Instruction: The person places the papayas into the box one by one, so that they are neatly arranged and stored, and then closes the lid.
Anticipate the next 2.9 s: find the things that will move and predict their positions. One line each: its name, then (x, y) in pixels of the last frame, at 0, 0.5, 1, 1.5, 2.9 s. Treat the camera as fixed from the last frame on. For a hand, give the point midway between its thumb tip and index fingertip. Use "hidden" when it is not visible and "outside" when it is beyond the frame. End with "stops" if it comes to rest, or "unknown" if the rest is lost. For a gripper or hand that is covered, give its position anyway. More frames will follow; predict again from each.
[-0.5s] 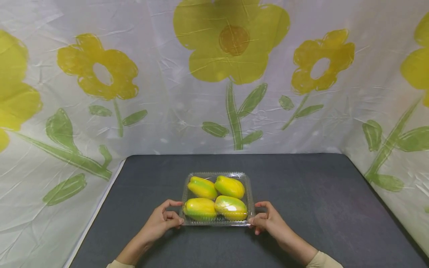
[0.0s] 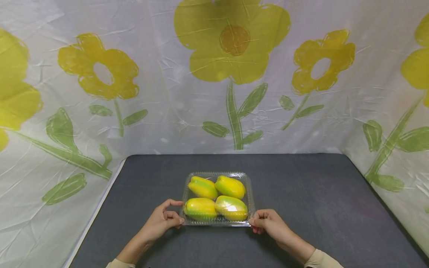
clear plastic box of papayas: (218, 199) (218, 198) (219, 193) (220, 194) (220, 177)
left hand: (181, 211) (181, 209) (182, 204) (183, 204) (190, 188)
right hand: (246, 223) (247, 224) (245, 216) (248, 218) (247, 182)

